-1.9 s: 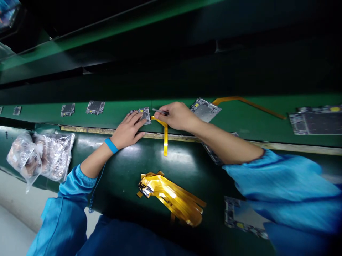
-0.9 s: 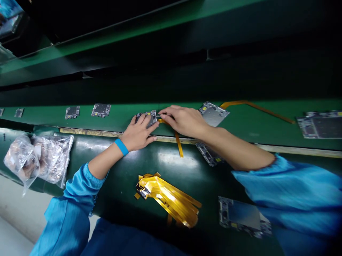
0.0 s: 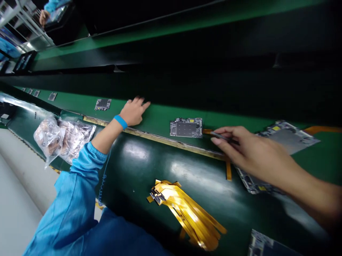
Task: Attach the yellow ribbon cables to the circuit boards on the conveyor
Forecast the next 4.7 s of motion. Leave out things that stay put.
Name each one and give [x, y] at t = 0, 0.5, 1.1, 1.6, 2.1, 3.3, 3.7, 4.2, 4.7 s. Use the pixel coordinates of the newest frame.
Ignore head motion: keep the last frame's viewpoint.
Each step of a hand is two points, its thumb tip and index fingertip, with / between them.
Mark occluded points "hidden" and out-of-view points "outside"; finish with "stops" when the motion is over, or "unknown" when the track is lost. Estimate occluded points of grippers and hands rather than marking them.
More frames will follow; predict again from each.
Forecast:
metal tweezers: [224, 138] [201, 162] [176, 187] [178, 184] [185, 172] [171, 118] [172, 120] [174, 120] [176, 122]
yellow ribbon cable: hidden hidden hidden hidden [184, 183] [166, 132] [168, 134] [171, 135] [175, 136]
gray circuit board: [127, 111] [125, 114] [128, 118] [134, 119] [138, 117] [146, 118] [147, 118] stops
left hand: [139, 115]/[150, 103] [136, 111]/[133, 99] [123, 120]/[132, 109] [127, 121]/[143, 113] [135, 122]/[136, 110] [146, 122]/[148, 123] [148, 127]/[150, 125] [155, 143]/[158, 126] [160, 143]/[162, 126]

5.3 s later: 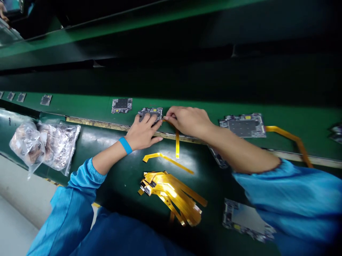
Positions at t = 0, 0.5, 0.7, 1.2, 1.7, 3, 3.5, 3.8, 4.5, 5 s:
metal tweezers: [171, 121] [173, 124] [173, 126] [147, 159] [163, 136] [144, 109] [140, 107] [144, 105] [145, 108] [149, 109]
yellow ribbon cable: [177, 134] [183, 135] [184, 124] stops
yellow ribbon cable: [167, 159] [167, 159] [167, 159] [164, 155] [161, 151] [140, 122] [137, 120] [141, 118] [144, 121] [149, 121]
gray circuit board: [122, 105] [122, 105] [122, 105] [130, 106] [119, 99] [119, 106] [121, 109] [124, 108] [129, 109] [131, 110]
left hand: [162, 137]/[161, 121] [166, 135]/[165, 120] [145, 122]/[152, 112] [125, 116]/[131, 104] [114, 101]/[117, 93] [127, 110]/[126, 108] [123, 112]/[123, 112] [130, 112]/[129, 110] [126, 113]/[129, 113] [132, 126]/[133, 114]
right hand: [165, 117]/[166, 118] [169, 116]/[171, 118] [165, 128]/[166, 127] [151, 155]/[149, 159] [155, 139]/[154, 139] [133, 111]/[138, 114] [134, 109]/[135, 111] [137, 107]/[138, 109] [140, 111]/[140, 112] [144, 111]/[144, 112]

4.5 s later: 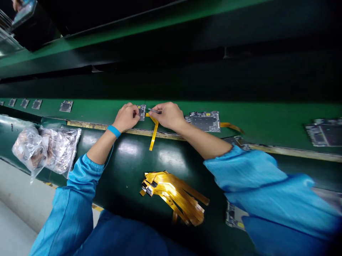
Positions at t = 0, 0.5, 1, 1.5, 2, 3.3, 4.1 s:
metal tweezers: [155, 111] [159, 112] [163, 111] [170, 114] hidden hidden hidden
yellow ribbon cable: [157, 124] [161, 125] [166, 125] [173, 128] [181, 131] [235, 135] [235, 135]
gray circuit board: [138, 112] [141, 113] [145, 113] [150, 113] [155, 115] [197, 119] [197, 119]
gray circuit board: [235, 143] [235, 143] [235, 143] [235, 143] [235, 143] [235, 143] [214, 143]
left hand: [134, 116]/[137, 117] [142, 130]/[142, 117] [149, 133]/[149, 117] [156, 134]/[158, 117] [166, 134]/[167, 119] [166, 139]/[168, 133] [200, 127]/[203, 133]
right hand: [149, 114]/[150, 115] [154, 114]/[154, 115] [157, 114]/[157, 116] [162, 113]/[160, 116] [168, 116]/[170, 118] [151, 176]/[153, 179] [154, 179]/[148, 178]

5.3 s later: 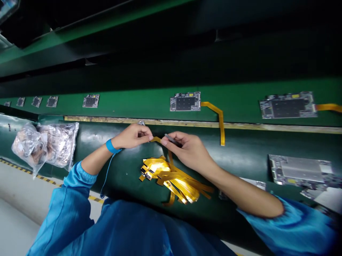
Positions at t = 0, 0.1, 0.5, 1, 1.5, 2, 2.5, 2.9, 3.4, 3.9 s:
metal tweezers: [173, 140] [171, 140] [170, 126] [167, 127] [163, 128] [163, 128] [163, 128] [160, 127] hidden hidden
yellow ribbon cable: [169, 149] [168, 148] [171, 140] [169, 141] [166, 143] [166, 143] [167, 142] [167, 142] [173, 148] [174, 148]
gray circuit board: [141, 127] [141, 126] [140, 135] [142, 135] stops
left hand: [155, 139]/[149, 141] [155, 138]/[149, 142] [141, 132]/[146, 131] [143, 134]/[145, 133] [142, 144]/[141, 137] [144, 148]/[144, 136] [145, 152]/[146, 136] [145, 154]/[147, 136] [149, 155]/[150, 135] [150, 156]/[151, 135]
right hand: [158, 140]/[160, 142] [156, 139]/[159, 141] [156, 127]/[161, 132] [157, 128]/[159, 132] [153, 130]/[152, 130] stops

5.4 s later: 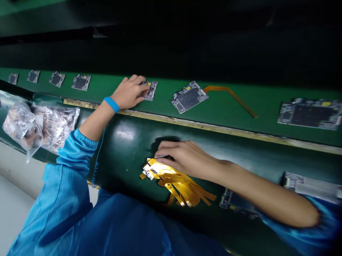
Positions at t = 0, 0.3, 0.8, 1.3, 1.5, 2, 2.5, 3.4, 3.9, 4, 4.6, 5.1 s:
metal tweezers: [163, 158] [158, 158] [177, 139] [195, 95] [187, 94] [187, 93] [191, 92] [186, 115] [184, 129] [172, 144] [171, 156] [162, 121]
yellow ribbon cable: hidden hidden hidden [211, 110] [201, 109] [200, 109] [205, 108] [212, 115] [231, 115] stops
gray circuit board: [146, 90] [151, 90] [160, 89] [173, 86] [183, 87] [185, 86] [187, 87] [188, 92] [195, 97] stops
gray circuit board: [81, 82] [81, 82] [81, 82] [81, 82] [81, 82] [81, 82] [81, 82] [81, 82] [81, 82] [81, 82] [119, 86] [122, 88]
left hand: [142, 98]/[147, 90] [146, 99]/[149, 91] [155, 92]/[156, 91] [160, 94]/[160, 96] [160, 96]/[161, 97] [159, 107]/[169, 98] [165, 113]/[173, 99] [181, 116]/[191, 102] [135, 98]/[141, 85] [127, 97]/[132, 84] [127, 97]/[130, 87] [147, 125]/[145, 127]
right hand: [157, 157]/[155, 160] [153, 159]/[155, 163] [161, 140]/[158, 142] [176, 95]/[178, 101] [174, 95]/[176, 99] [177, 96]/[178, 101] [180, 96]/[182, 102] [195, 99]/[196, 102] [173, 132]/[174, 130] [165, 147]/[165, 147] [159, 160]/[167, 164] [148, 124]/[158, 130]

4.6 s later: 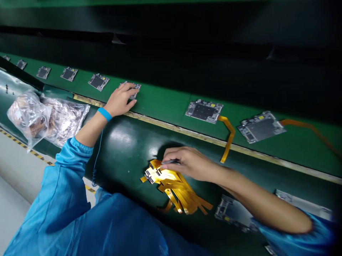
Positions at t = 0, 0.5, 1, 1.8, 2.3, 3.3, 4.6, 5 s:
metal tweezers: [170, 162] [166, 128] [159, 107] [162, 97] [164, 97] hidden hidden [179, 139]
yellow ribbon cable: hidden [166, 143] [158, 122] [161, 111] [162, 112] [169, 115] [177, 121] [188, 116]
gray circuit board: [130, 90] [131, 91] [131, 91] [146, 94] [148, 95] [153, 97] [160, 97] [163, 98]
left hand: [134, 101]/[138, 92] [151, 130]/[148, 131] [136, 106]/[136, 109] [143, 97]/[145, 101] [144, 107]/[150, 101] [152, 117]/[158, 104] [159, 115]/[166, 105] [132, 98]/[140, 87]
right hand: [159, 165]/[165, 170] [153, 129]/[160, 136] [147, 107]/[150, 112] [158, 98]/[156, 101] [161, 100]/[159, 102] [166, 101]/[163, 104] [175, 100]/[172, 102] [170, 139]/[169, 141]

